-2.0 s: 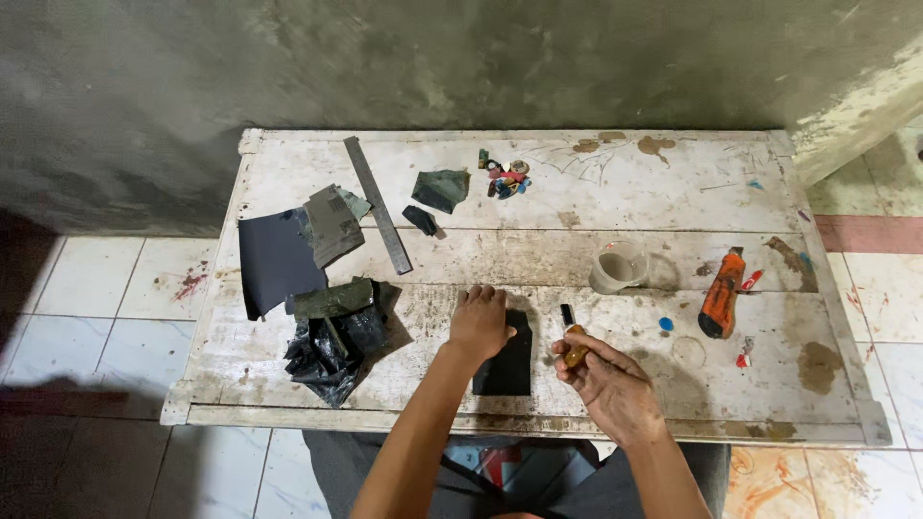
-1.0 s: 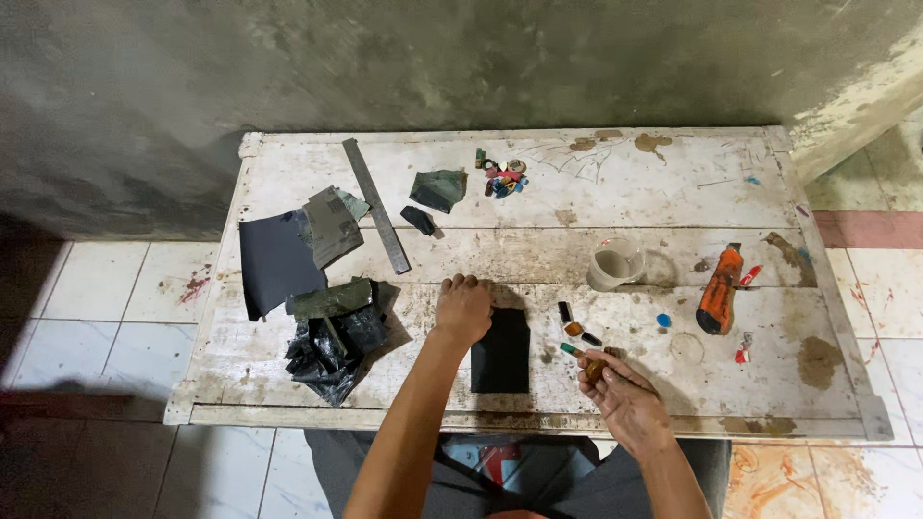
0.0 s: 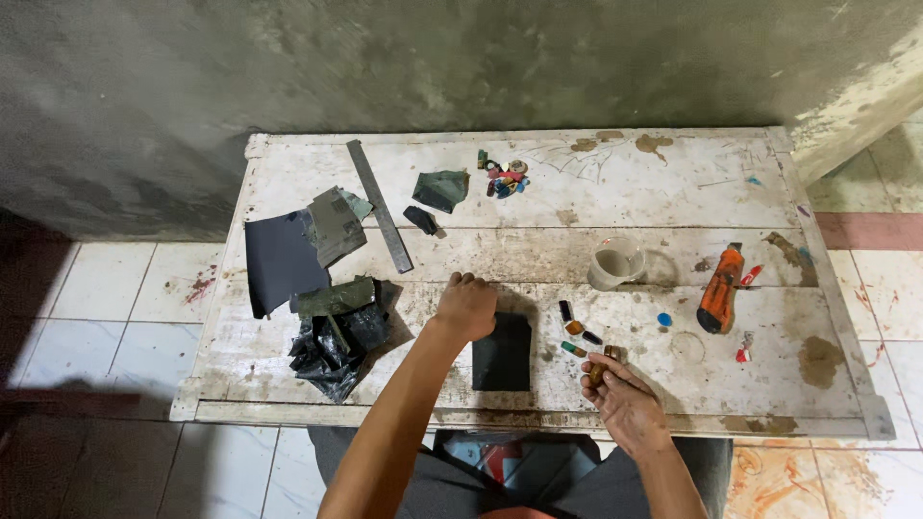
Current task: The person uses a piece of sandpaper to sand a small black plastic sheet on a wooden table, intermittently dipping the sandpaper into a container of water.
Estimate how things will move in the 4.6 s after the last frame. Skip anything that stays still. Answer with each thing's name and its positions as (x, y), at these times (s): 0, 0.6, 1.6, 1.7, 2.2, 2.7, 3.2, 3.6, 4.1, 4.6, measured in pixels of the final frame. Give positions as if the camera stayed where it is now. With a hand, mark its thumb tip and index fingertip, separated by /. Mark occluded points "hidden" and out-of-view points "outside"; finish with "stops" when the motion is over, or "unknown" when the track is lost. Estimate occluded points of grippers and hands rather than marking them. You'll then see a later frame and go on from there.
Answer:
dark sandpaper sheet: (502, 355) (476, 273) (492, 343) (492, 347) (481, 348) (484, 342) (489, 344) (479, 352) (474, 358) (476, 360)
round amber stone: (596, 375) (595, 371) (517, 346) (512, 347) (500, 322) (506, 350) (508, 367) (500, 338) (471, 340) (477, 346)
left hand: (486, 315)/(483, 317) (471, 293)/(470, 288) (511, 404)/(490, 352) (518, 410)/(490, 351) (517, 429)/(487, 351) (516, 438)/(489, 355) (515, 434)/(485, 363) (509, 436)/(475, 373) (501, 431)/(472, 383) (501, 433)/(470, 393)
right hand: (606, 374)/(590, 355) (607, 373)/(591, 355) (523, 344)/(528, 334) (527, 341)/(529, 326) (504, 328)/(502, 319) (508, 355)/(507, 346) (507, 377)/(503, 370) (502, 342)/(497, 339) (475, 348)/(467, 341) (478, 348)/(473, 348)

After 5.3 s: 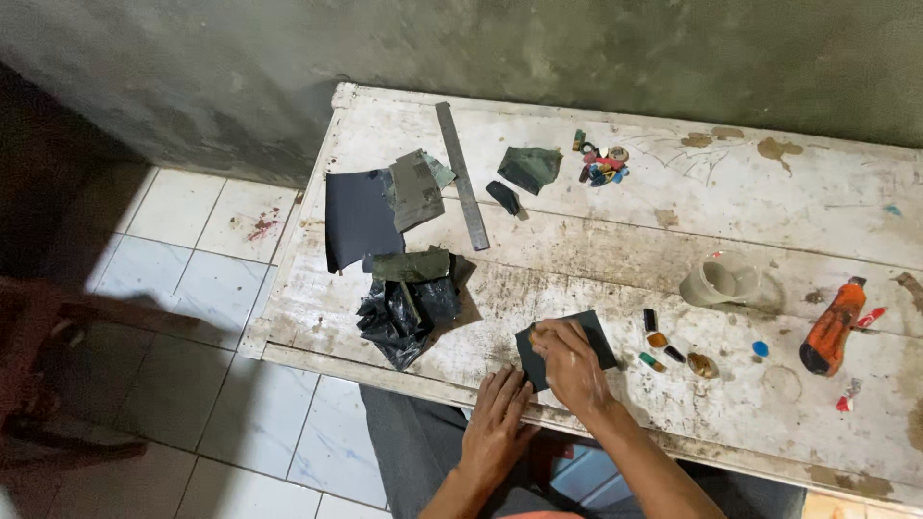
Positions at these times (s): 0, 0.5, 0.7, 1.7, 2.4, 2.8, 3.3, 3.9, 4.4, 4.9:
dark sandpaper sheet: (539, 355) (538, 356) (565, 336) (539, 354) (538, 352) (563, 335) (565, 340) (565, 344) (540, 351) (538, 355)
round amber stone: (535, 334) (537, 339) (538, 367) (543, 331) (541, 329) (541, 358) (540, 376) (541, 381) (543, 336) (542, 337)
right hand: (539, 351)/(531, 337) (546, 340)/(534, 338) (545, 372)/(533, 364) (544, 334)/(542, 333) (541, 332)/(541, 330) (546, 362)/(542, 365) (545, 383)/(541, 375) (552, 385)/(542, 384) (545, 340)/(541, 340) (543, 340)/(539, 341)

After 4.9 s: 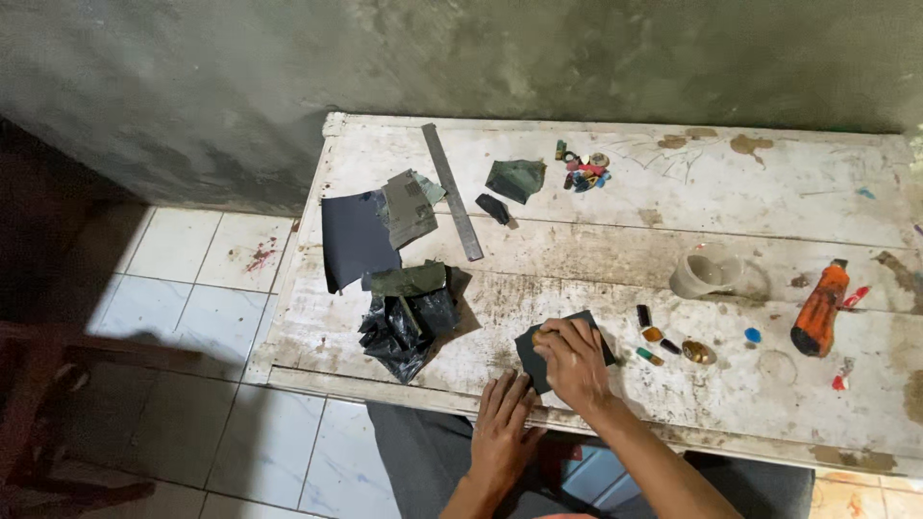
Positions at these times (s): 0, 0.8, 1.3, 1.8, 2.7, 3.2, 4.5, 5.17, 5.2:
dark sandpaper sheet: (538, 358) (563, 335) (564, 335) (563, 337) (539, 354) (554, 351) (542, 353) stops
round amber stone: (539, 339) (530, 366) (528, 366) (538, 371) (539, 334) (593, 322) (536, 349) stops
right hand: (541, 342)/(537, 343) (535, 375)/(528, 368) (541, 371)/(526, 369) (551, 376)/(536, 374) (562, 344)/(538, 339) (608, 325)/(588, 311) (541, 354)/(543, 365) (534, 351)/(535, 344) (534, 355)/(535, 347)

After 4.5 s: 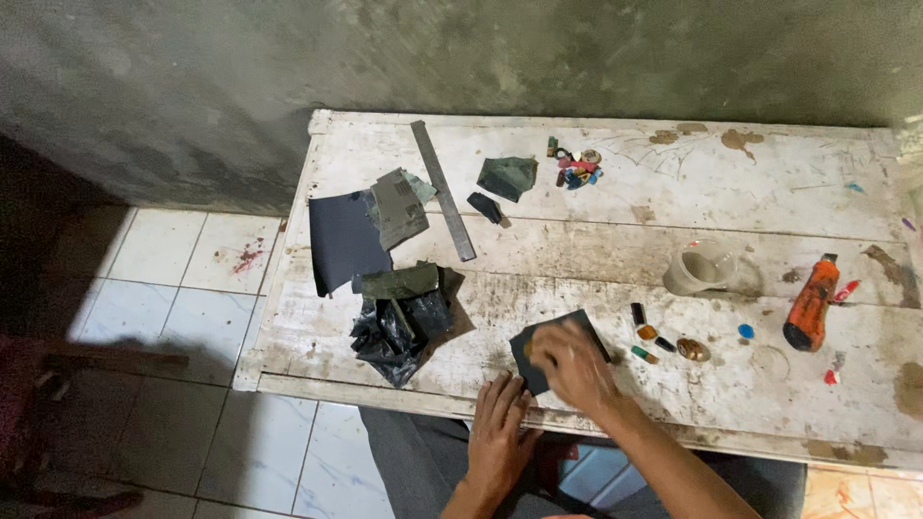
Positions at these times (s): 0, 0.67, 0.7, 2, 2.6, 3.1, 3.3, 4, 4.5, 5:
round amber stone: (531, 349) (531, 344) (530, 349) (577, 333) (585, 330) (581, 347) (577, 327) stops
left hand: (539, 424)/(530, 395) (540, 424)/(530, 394) (540, 424)/(530, 395) (540, 423)/(531, 397) (543, 418)/(531, 396) (546, 421)/(535, 388) (548, 432)/(543, 381) stops
right hand: (536, 354)/(538, 365) (529, 351)/(529, 344) (529, 355)/(530, 348) (576, 334)/(575, 328) (586, 332)/(585, 331) (580, 350)/(579, 346) (576, 330)/(576, 327) (573, 331)/(571, 331) (572, 323)/(574, 326) (574, 328)/(579, 329)

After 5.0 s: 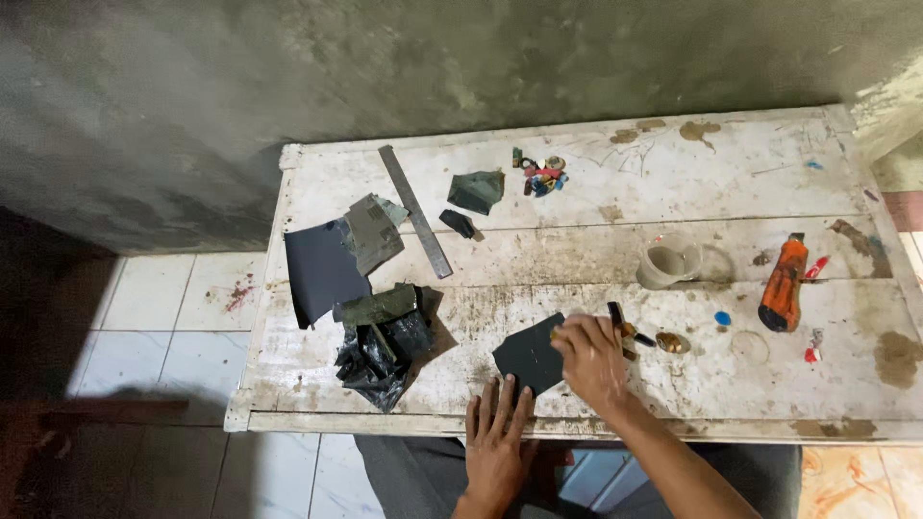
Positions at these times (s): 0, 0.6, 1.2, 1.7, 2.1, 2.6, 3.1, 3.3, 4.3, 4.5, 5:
round amber stone: (557, 334) (567, 331) (560, 326) (547, 370) (548, 363) (555, 331) (553, 331) (551, 346) (550, 336) (544, 356) (557, 325)
right hand: (553, 335)/(559, 335) (569, 332)/(568, 333) (558, 323)/(561, 329) (552, 372)/(552, 369) (552, 369)/(547, 364) (558, 332)/(558, 339) (551, 333)/(555, 334) (549, 349)/(551, 348) (546, 337)/(551, 336) (546, 356)/(546, 357) (557, 325)/(557, 329)

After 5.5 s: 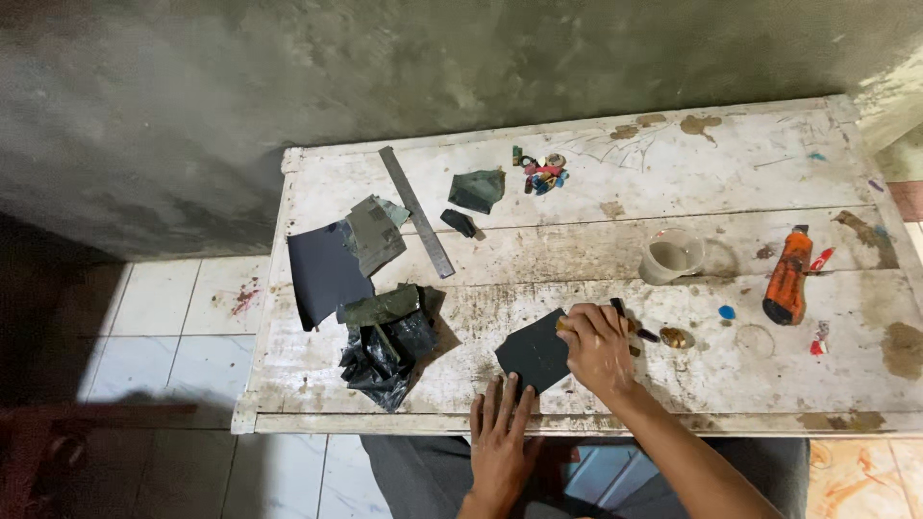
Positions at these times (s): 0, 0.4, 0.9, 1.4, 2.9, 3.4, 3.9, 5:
round amber stone: (562, 326) (572, 366) (565, 361) (561, 328) (563, 371) (562, 358) (562, 319) (562, 340)
right hand: (562, 324)/(565, 328) (571, 370)/(571, 368) (565, 364)/(564, 361) (561, 331)/(560, 326) (569, 377)/(563, 366) (562, 363)/(560, 365) (565, 319)/(562, 314) (562, 342)/(562, 340)

